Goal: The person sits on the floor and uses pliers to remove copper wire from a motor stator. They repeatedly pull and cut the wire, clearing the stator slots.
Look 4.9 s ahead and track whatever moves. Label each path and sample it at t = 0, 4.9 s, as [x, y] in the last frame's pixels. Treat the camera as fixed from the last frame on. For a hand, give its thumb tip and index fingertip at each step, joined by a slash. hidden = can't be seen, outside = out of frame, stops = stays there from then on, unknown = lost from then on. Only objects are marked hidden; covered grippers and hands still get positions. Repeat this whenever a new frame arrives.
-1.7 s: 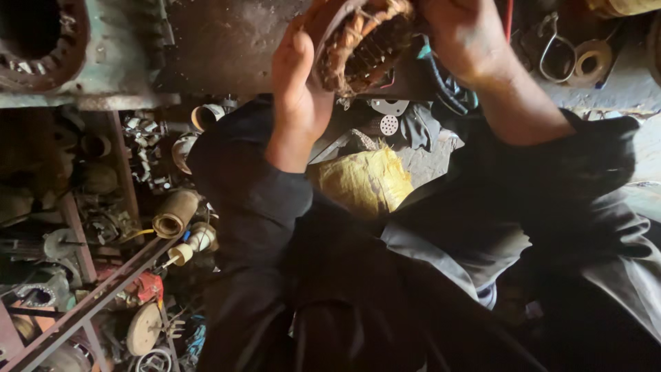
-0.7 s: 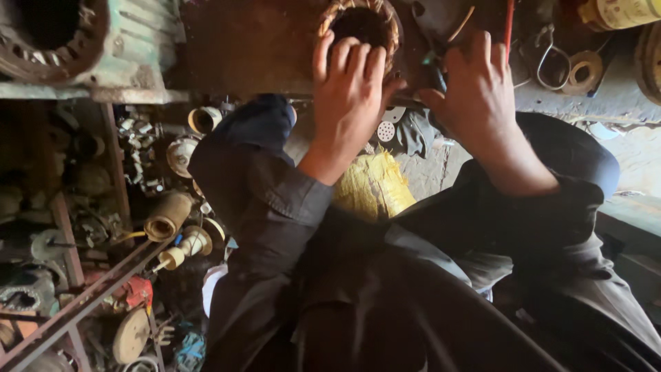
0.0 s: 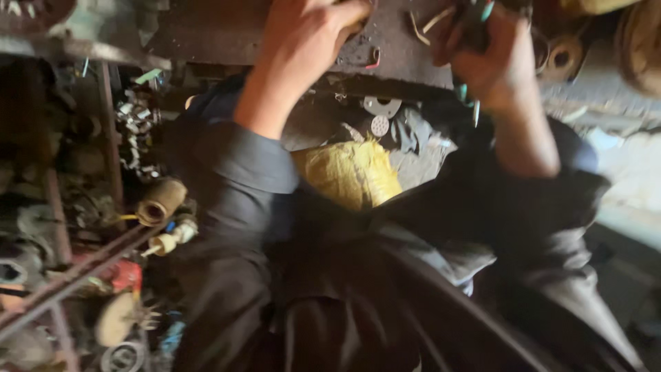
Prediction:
green-handled pliers: [473, 31] [414, 32]
right hand: [457, 48]/[447, 46] [435, 76]/[429, 37]

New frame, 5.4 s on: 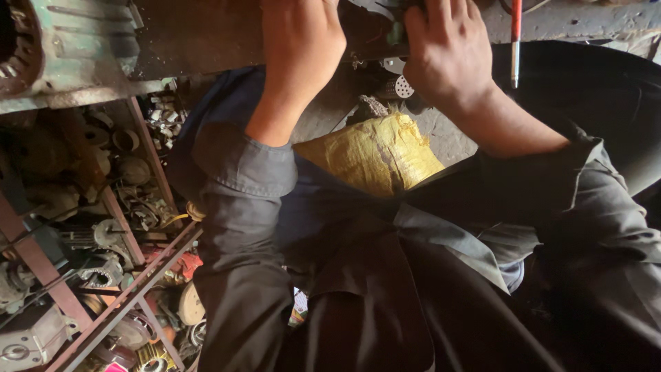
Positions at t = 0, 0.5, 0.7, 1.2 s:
green-handled pliers: [393, 21] [437, 9] [410, 14] [401, 16]
right hand: [434, 41]/[422, 26] [472, 23]/[453, 2] [461, 44]/[432, 11] [445, 55]/[421, 24]

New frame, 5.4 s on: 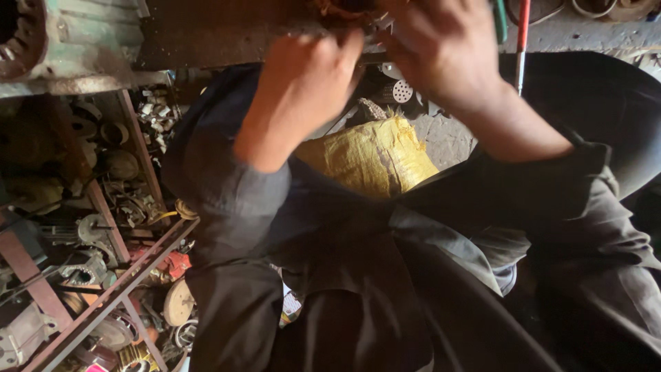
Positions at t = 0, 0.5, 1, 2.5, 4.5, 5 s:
motor stator with copper windings: [349, 8] [354, 16] hidden [351, 1] [369, 15] hidden
thin strand of wire: hidden hidden hidden [386, 3] [400, 10] hidden
left hand: [353, 71]/[350, 63] [344, 22]/outside unknown
right hand: [393, 32]/[395, 1] [405, 29]/[394, 23] [400, 96]/[405, 99] [405, 86]/[404, 87] [410, 19]/[405, 22] outside/[439, 13]

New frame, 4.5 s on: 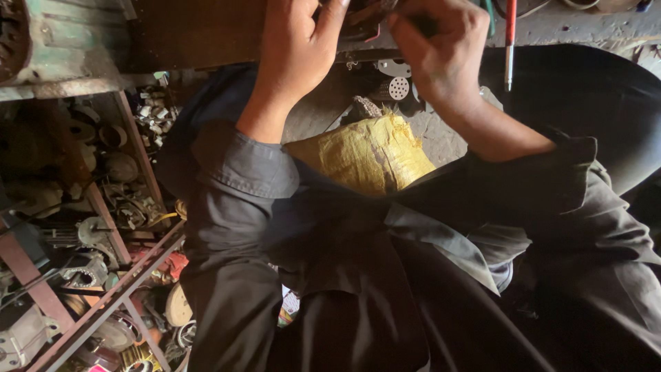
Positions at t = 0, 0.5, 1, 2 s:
thin strand of wire: [390, 8] hidden hidden [380, 45]
right hand: [401, 18]/[396, 21] outside/[430, 11] [437, 4]/[443, 26] [410, 133]/[397, 125]

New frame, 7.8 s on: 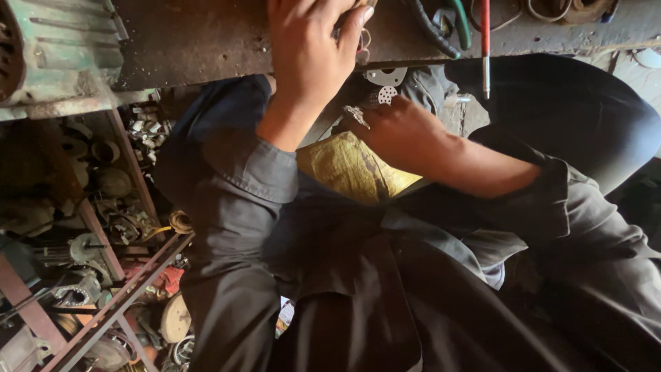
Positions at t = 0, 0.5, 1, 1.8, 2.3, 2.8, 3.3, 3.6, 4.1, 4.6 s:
motor stator with copper windings: [351, 10] [317, 8] [363, 1] [338, 12] [335, 10] [337, 8] [333, 6] [316, 9] [340, 10] [345, 9]
thin strand of wire: [365, 43] [362, 55] [380, 54] [341, 67] [336, 66] [337, 68] [349, 87] [359, 55] [364, 57] [368, 58]
left hand: [367, 7]/[353, 5] [417, 252]/[401, 220] [387, 1]/outside [357, 30]/[332, 27] [343, 8]/[330, 5] [351, 15]/[334, 7] [362, 14]/[337, 19] [401, 107]/[393, 90] [372, 28]/outside [377, 25]/[354, 28]
right hand: [371, 133]/[349, 114] [376, 97]/[361, 79] [384, 175]/[355, 144] [376, 145]/[363, 130] [376, 149]/[362, 131] [376, 149]/[359, 129] [375, 147]/[358, 127] [373, 97]/[386, 45] [386, 193]/[361, 170] [387, 77]/[392, 70]

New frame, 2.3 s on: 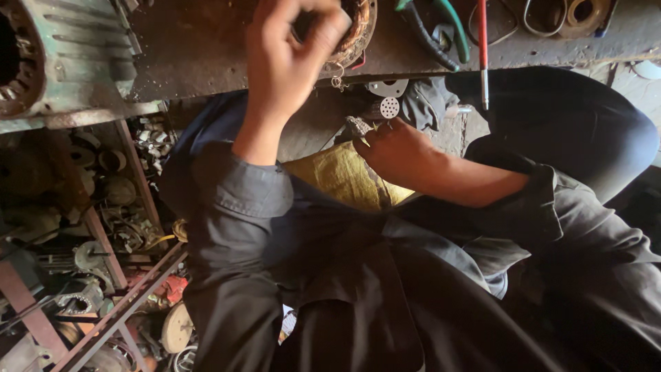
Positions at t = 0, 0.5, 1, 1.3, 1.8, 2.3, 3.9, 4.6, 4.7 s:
motor stator with copper windings: [336, 27] [338, 25] [334, 23] [318, 26] [341, 27] [345, 26] hidden [352, 38] [354, 37]
thin strand of wire: [338, 79] [338, 80] [350, 98] [358, 70] [364, 70] [368, 71] [360, 71] hidden hidden
left hand: [344, 25]/[331, 22] [351, 32]/[335, 24] [362, 30]/[338, 35] [399, 120]/[391, 103] [371, 43]/outside [376, 40]/[354, 43] unknown
right hand: [376, 157]/[363, 140] [377, 158]/[360, 137] [376, 156]/[359, 136] [373, 109]/[385, 59] [386, 201]/[362, 178] [386, 89]/[391, 82] [373, 44]/[377, 36] [400, 17]/[394, 10] [415, 14]/[411, 3]

